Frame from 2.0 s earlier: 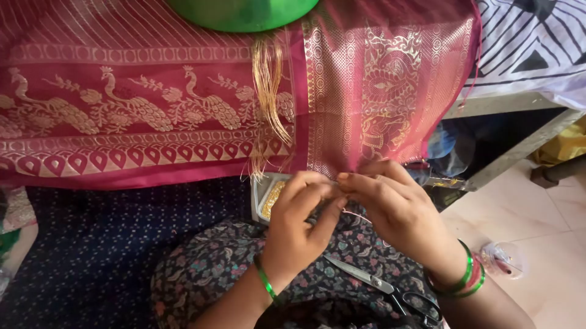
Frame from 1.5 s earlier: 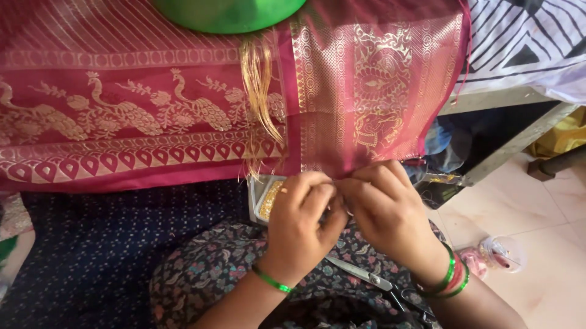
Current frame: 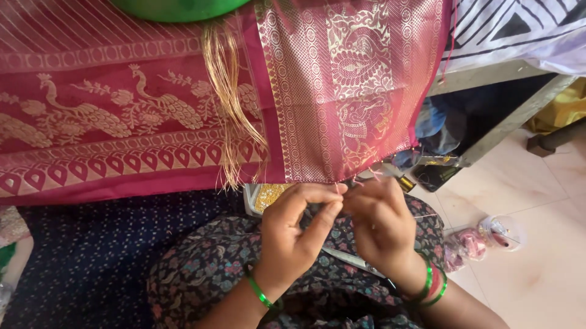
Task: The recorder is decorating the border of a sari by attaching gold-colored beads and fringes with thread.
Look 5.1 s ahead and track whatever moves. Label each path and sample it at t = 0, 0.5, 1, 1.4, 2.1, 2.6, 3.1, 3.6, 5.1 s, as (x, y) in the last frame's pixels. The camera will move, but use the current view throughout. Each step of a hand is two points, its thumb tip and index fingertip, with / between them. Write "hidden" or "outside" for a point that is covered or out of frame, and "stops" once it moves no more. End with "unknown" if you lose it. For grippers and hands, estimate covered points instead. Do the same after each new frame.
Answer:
steel scissors with black handles: (361, 263) (361, 263) (361, 263) (361, 263) (361, 263) (361, 263) (377, 272) (402, 275) (376, 290)
length of light pink thread: (342, 192) (345, 212) (331, 197) (330, 191) (331, 185) (343, 214) (381, 223) (377, 225) (326, 263)
left hand: (336, 202)/(335, 196) (331, 205)/(328, 199) (321, 189)/(320, 183) (330, 199)/(326, 195) (317, 189)/(315, 192) (321, 177)/(328, 169) (321, 173)/(325, 177) (320, 179)/(322, 180) (163, 309)/(167, 307)
right hand: (359, 208)/(349, 200) (355, 195)/(344, 183) (340, 189)/(330, 175) (339, 201)/(336, 192) (352, 178)/(345, 180) (369, 210)/(364, 214) (419, 310)/(409, 290) (419, 317)/(416, 294) (387, 235)/(382, 229)

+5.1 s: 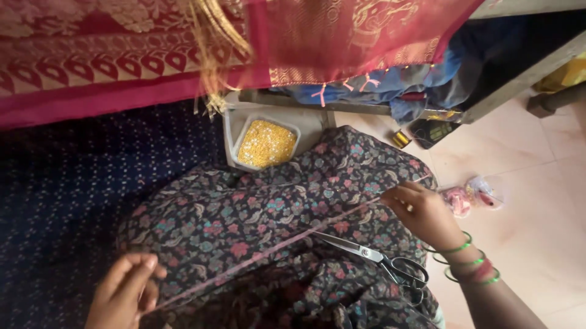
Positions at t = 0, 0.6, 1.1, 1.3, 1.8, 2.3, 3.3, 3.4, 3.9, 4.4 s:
pink sari with gold peacock border: (197, 37) (197, 37) (197, 37) (216, 27) (221, 29) (225, 29) (236, 22) (236, 22) (237, 23) (222, 21)
length of light pink thread: (320, 228) (356, 230) stops
needle with dark pink thread: hidden hidden (396, 157) (392, 145) (362, 139) (335, 143) (341, 131) (331, 124) (349, 183) (431, 187)
left hand: (149, 263)/(153, 261) (339, 200)/(340, 173) (329, 162)/(327, 156) (299, 115)/(303, 108) (320, 133)/(313, 147) (324, 141)/(334, 142) (322, 127)/(330, 147) (324, 127)/(335, 140) (318, 125)/(329, 137) (319, 129)/(329, 121)
right hand: (388, 205)/(383, 198) (356, 200)/(352, 193) (402, 170)/(402, 164) (411, 152)/(414, 148) (380, 139)/(384, 141) (339, 146)/(336, 141) (349, 132)/(360, 117) (340, 130)/(343, 115) (356, 195)/(357, 190) (439, 201)/(438, 203)

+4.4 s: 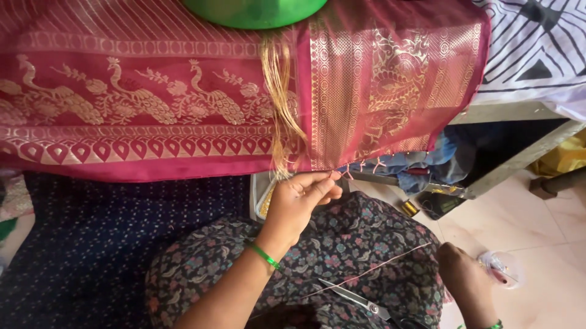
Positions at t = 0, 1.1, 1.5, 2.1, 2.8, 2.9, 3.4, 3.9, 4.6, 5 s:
pink sari with gold peacock border: (254, 95) (257, 95) (258, 96) (260, 99) (260, 97) (261, 98) (266, 94) (254, 101) (255, 98) (254, 107)
needle with dark pink thread: (434, 239) (453, 253) (349, 214) (334, 209) (322, 208) (324, 211) (347, 218) (440, 259) (332, 187) (341, 195)
left hand: (329, 181)/(338, 175) (332, 174)/(339, 173) (332, 207)/(334, 194) (330, 221)/(330, 207) (321, 218)/(321, 209) (319, 219)/(324, 206) (320, 212)/(326, 210) (322, 190)/(334, 189) (317, 192)/(323, 194) (326, 202)/(331, 204)
right hand: (443, 254)/(442, 255) (461, 263)/(464, 262) (367, 226)/(361, 220) (358, 211)/(343, 199) (338, 224)/(324, 209) (343, 229)/(322, 216) (421, 249)/(420, 244) (460, 276)/(456, 271) (342, 193)/(345, 193) (362, 196)/(354, 193)

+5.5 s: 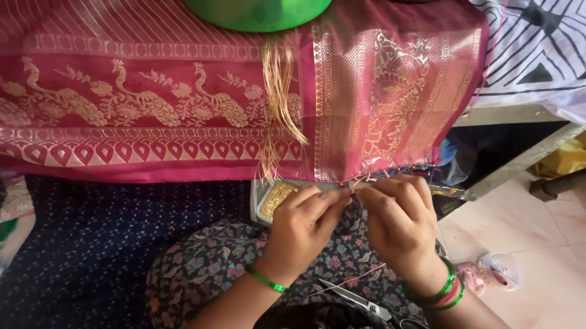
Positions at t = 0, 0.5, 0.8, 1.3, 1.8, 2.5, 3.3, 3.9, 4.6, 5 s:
needle with dark pink thread: (353, 189) (341, 193) (344, 197) (344, 195) (350, 187) (337, 184) (344, 198) (341, 200) (349, 208) (368, 206)
left hand: (343, 202)/(346, 191) (336, 204)/(337, 203) (335, 203)/(335, 200) (327, 204)/(325, 205) (336, 203)/(344, 189) (333, 191)/(333, 186) (340, 208)/(338, 203) (329, 203)/(326, 205) (339, 215)/(337, 212) (351, 231)/(364, 209)
right hand: (371, 196)/(361, 185) (348, 199)/(345, 194) (352, 204)/(353, 204) (367, 198)/(367, 194) (371, 200)/(356, 185) (346, 198)/(342, 185) (355, 204)/(353, 194) (361, 202)/(354, 200) (361, 223)/(363, 217) (371, 222)/(376, 216)

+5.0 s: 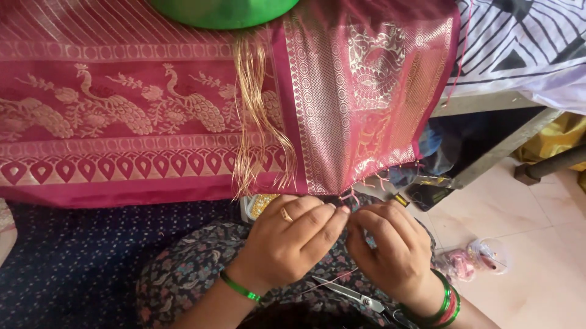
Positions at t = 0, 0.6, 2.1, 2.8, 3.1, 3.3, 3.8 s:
pink sari with gold peacock border: (232, 104) (240, 100) (226, 102) (229, 102) (225, 102) (230, 101) (241, 96)
steel scissors with black handles: (369, 302) (369, 302) (369, 302) (371, 308) (390, 314) (400, 319) (394, 255)
needle with dark pink thread: (349, 205) (321, 192) (323, 197) (319, 179) (314, 183) (317, 182) (315, 186)
left hand: (334, 231)/(344, 207) (316, 199)/(310, 197) (305, 198)/(307, 200) (312, 182)/(316, 183) (309, 181)/(310, 193) (313, 184)/(316, 191) (313, 195)/(311, 196)
right hand: (354, 220)/(357, 214) (327, 194)/(336, 181) (341, 199)/(337, 196) outside/(388, 312) outside/(416, 318) (434, 328)/(424, 324) (399, 299)/(397, 262)

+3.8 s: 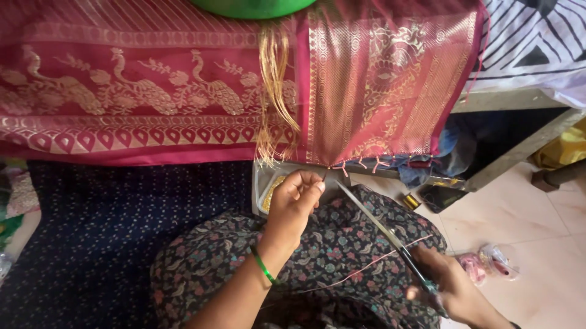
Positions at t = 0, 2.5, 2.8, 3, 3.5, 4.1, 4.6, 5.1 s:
pink sari with gold peacock border: (255, 86) (206, 56) stops
steel scissors with black handles: (401, 249) (360, 267) stops
bundle of gold threads: hidden (177, 63) (141, 55) (124, 47) (173, 29) stops
left hand: (322, 186)/(321, 187) (157, 28)/(168, 19) (137, 46)/outside (121, 33)/outside (121, 36)/outside (185, 35)/outside (169, 14)/outside (161, 38)/(152, 13)

